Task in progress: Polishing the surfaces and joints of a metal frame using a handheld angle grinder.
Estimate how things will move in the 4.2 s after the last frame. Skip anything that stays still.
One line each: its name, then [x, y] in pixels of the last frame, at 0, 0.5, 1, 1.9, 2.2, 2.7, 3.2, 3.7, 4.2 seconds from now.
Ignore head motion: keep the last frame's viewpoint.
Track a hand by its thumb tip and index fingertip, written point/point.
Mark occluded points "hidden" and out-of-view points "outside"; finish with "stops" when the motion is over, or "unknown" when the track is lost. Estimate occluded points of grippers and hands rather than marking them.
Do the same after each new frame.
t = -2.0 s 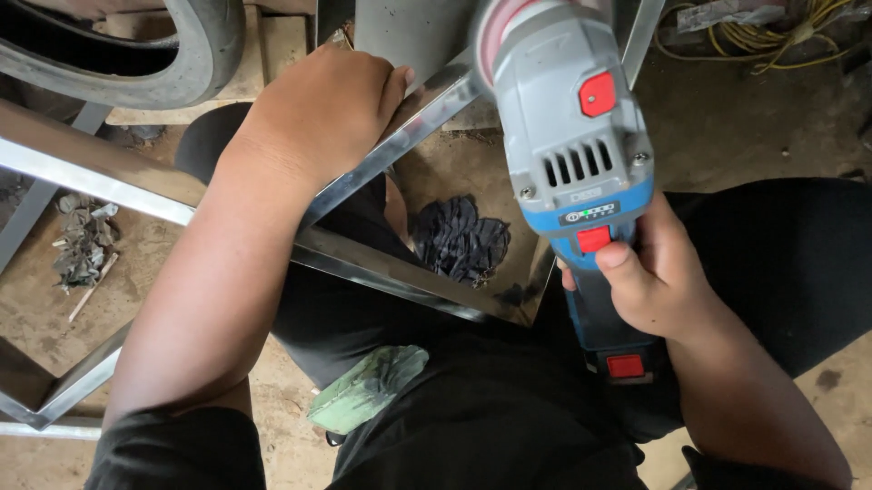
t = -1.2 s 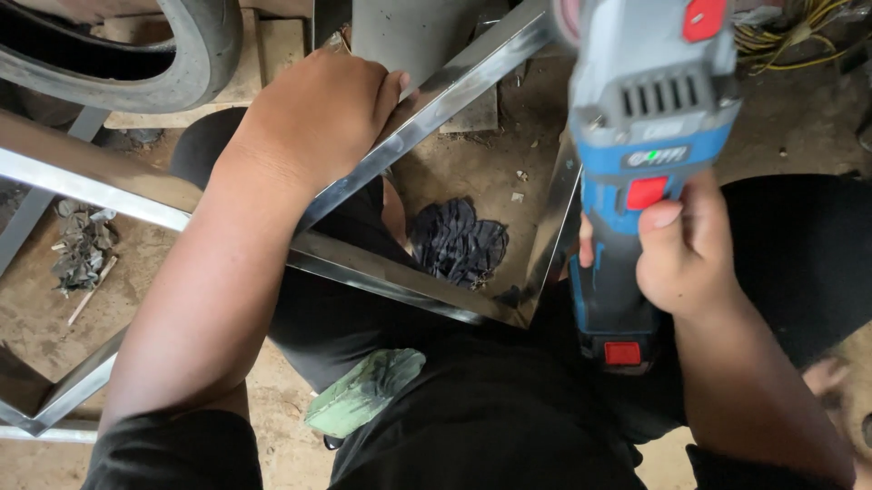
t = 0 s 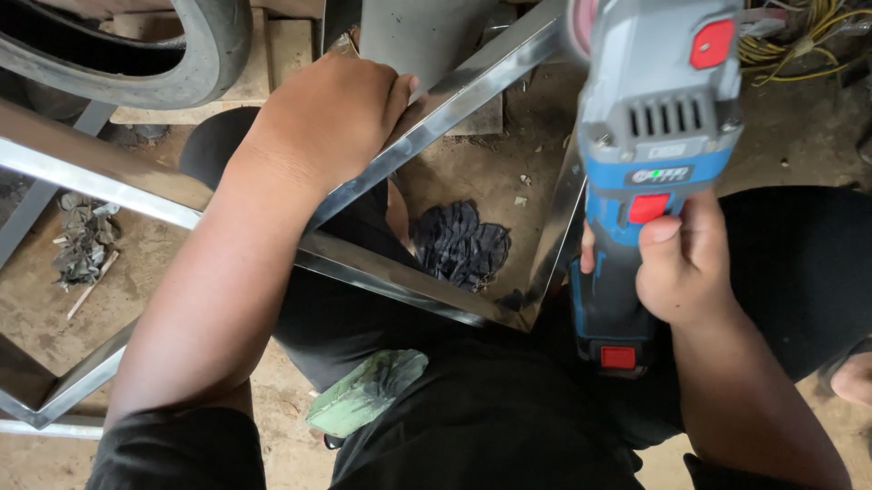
blue and gray cordless angle grinder: [657, 169] [648, 176] [567, 222] [527, 235] [585, 199] [655, 197] [642, 205] [628, 207] [562, 213]
cross-braced steel tube frame: [302, 240] [300, 240] [298, 238] [305, 236] [303, 238] [251, 247] [246, 247] [259, 230] [280, 221]
left hand: [406, 83]/[380, 112] [405, 78]/[376, 111] [402, 77]/[374, 109] [400, 64]/[357, 109] [401, 63]/[355, 100] unknown
right hand: [653, 224]/[634, 167] [647, 231]/[621, 171] [583, 264]/[564, 204] [552, 273]/[537, 203] [600, 250]/[574, 196] [683, 257]/[599, 194] [665, 261]/[594, 189] [648, 267]/[581, 195] [560, 257]/[543, 220]

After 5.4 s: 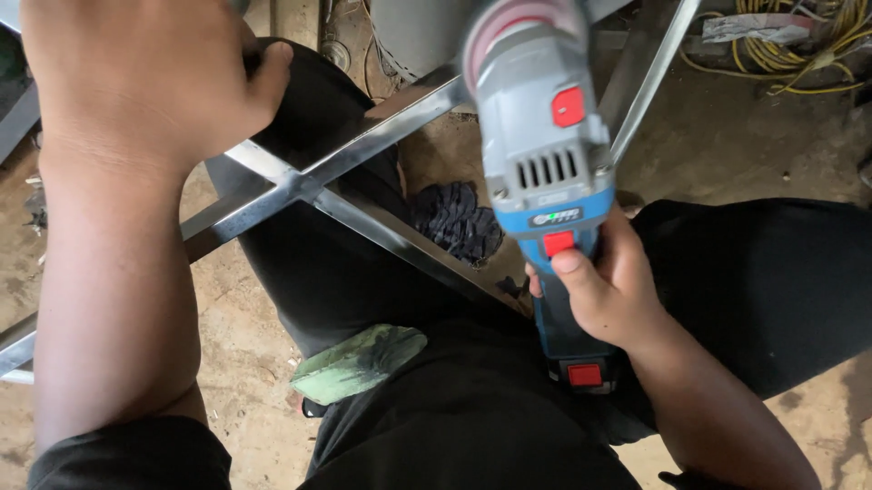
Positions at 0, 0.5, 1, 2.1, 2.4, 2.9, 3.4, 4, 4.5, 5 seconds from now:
blue and gray cordless angle grinder: [553, 208] [589, 182] [597, 173] [566, 201] [614, 169] [542, 213] [515, 233] [530, 226] [590, 190] [591, 185]
left hand: [247, 3]/[192, 22] [254, 12]/[192, 27] [258, 9]/[192, 25] [266, 10]/[216, 7] [271, 9]/[214, 4] [271, 3]/[209, 4] [273, 1]/[209, 8] stops
right hand: [560, 253]/[553, 208] [582, 233]/[574, 198] [590, 226]/[582, 191] [573, 246]/[563, 201] [607, 224]/[590, 187] [552, 261]/[545, 189] [533, 278]/[528, 194] [543, 270]/[536, 194] [592, 242]/[575, 194] [594, 234]/[583, 191]

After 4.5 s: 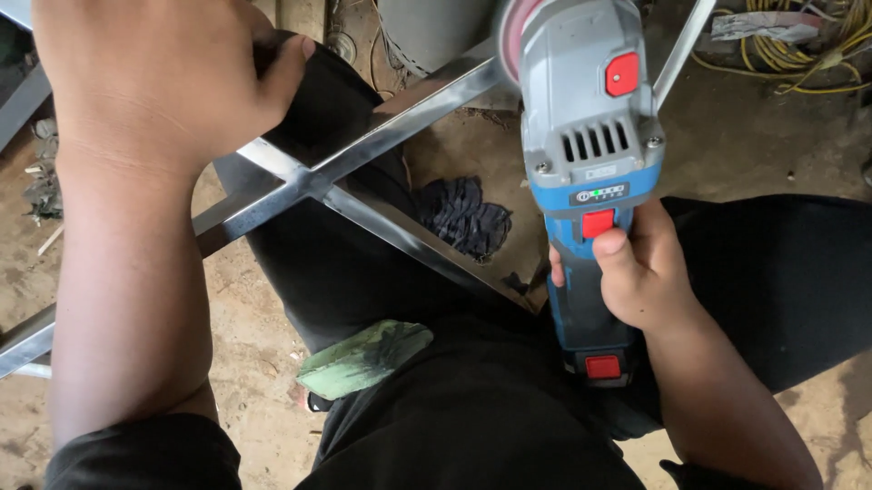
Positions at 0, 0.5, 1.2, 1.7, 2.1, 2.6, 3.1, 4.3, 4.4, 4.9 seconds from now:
blue and gray cordless angle grinder: [597, 188] [597, 183] [539, 214] [606, 175] [610, 181] [725, 181] [712, 178] [637, 163] [634, 162] [648, 152]
left hand: [275, 0]/[214, 11] outside/[213, 8] [274, 6]/[219, 4] [271, 3]/outside [269, 5]/outside [273, 11]/[214, 8] [291, 17]/[191, 46] [307, 20]/[207, 15] [307, 21]/[208, 15] [310, 31]/[206, 24]
right hand: [599, 239]/[581, 192] [601, 232]/[588, 189] [554, 260]/[548, 187] [610, 230]/[594, 187] [614, 235]/[595, 186] [739, 236]/[683, 188] [704, 231]/[666, 168] [633, 212]/[619, 178] [627, 212]/[620, 170] [637, 203]/[625, 172]

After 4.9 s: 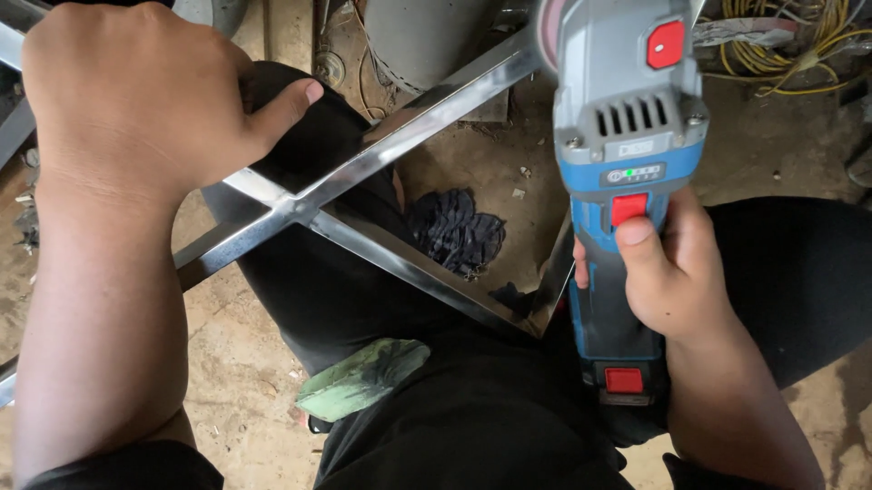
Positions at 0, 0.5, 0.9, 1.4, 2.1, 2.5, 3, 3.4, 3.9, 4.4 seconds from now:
blue and gray cordless angle grinder: [631, 171] [611, 187] [564, 216] [554, 217] [527, 239] [555, 218] [513, 253] [613, 190] [541, 239] [567, 210]
left hand: [292, 56]/[186, 53] [286, 50]/[186, 48] [278, 43]/[185, 47] [279, 43]/[186, 57] [278, 43]/[190, 60] [275, 43]/[188, 58] [274, 42]/[191, 60] [263, 45]/[179, 54] [263, 33]/[184, 57] [274, 37]/[187, 55]
right hand: [622, 223]/[610, 190] [608, 236]/[598, 196] [576, 262]/[566, 196] [568, 267]/[563, 195] [544, 285]/[538, 197] [571, 265]/[563, 203] [532, 291]/[521, 223] [615, 239]/[600, 196] [558, 284]/[550, 200] [577, 256]/[570, 209]

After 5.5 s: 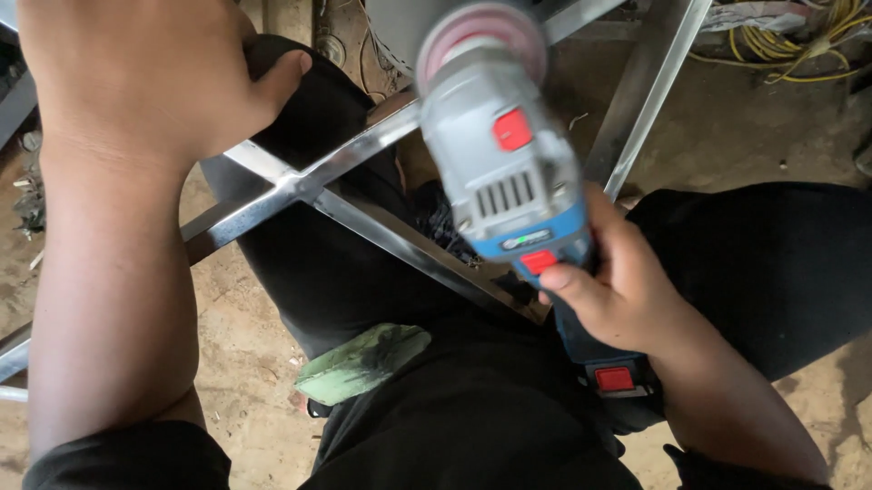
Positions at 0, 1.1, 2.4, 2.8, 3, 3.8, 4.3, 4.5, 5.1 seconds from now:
blue and gray cordless angle grinder: [526, 231] [774, 186] [609, 200] [593, 194] [603, 190] [566, 205] [598, 181] [562, 204] [584, 191]
cross-braced steel tube frame: [298, 185] [284, 197] [294, 186] [295, 187] [297, 187] [302, 184] stops
left hand: [275, 21]/[193, 37] [244, 21]/[165, 40] [263, 30]/[191, 45] [267, 31]/[194, 49] [266, 30]/[197, 45] [271, 36]/[200, 38] [269, 33]/[201, 49] [271, 32]/[205, 38] [276, 38]/[205, 44]
right hand: [545, 274]/[538, 198] [806, 242]/[740, 167] [616, 247]/[596, 208] [607, 243]/[591, 207] [609, 240]/[593, 203] [583, 254]/[569, 200] [605, 233]/[591, 196] [580, 254]/[567, 200] [592, 243]/[581, 205]

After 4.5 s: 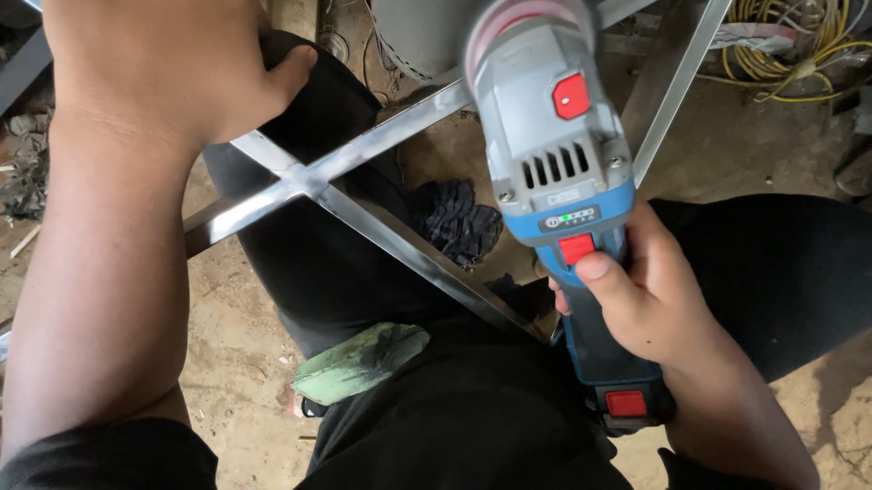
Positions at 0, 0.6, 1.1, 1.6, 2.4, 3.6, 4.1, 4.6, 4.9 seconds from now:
blue and gray cordless angle grinder: [567, 211] [588, 199] [603, 189] [515, 234] [509, 234] [532, 216] [542, 206] [491, 239] [564, 200]
cross-braced steel tube frame: [305, 180] [307, 182] [312, 181] [319, 179] stops
left hand: [282, 27]/[216, 29] [287, 34]/[215, 36] [288, 39]/[222, 17] [295, 35]/[226, 25] [300, 37]/[235, 21] [301, 35]/[236, 27] [297, 36]/[237, 25] [302, 34]/[241, 18] [301, 36]/[240, 28]
right hand: [584, 260]/[572, 207] [595, 250]/[584, 213] [601, 242]/[588, 204] [534, 284]/[527, 199] [529, 283]/[523, 201] [545, 267]/[538, 205] [550, 260]/[544, 192] [513, 288]/[502, 222] [569, 254]/[558, 202]

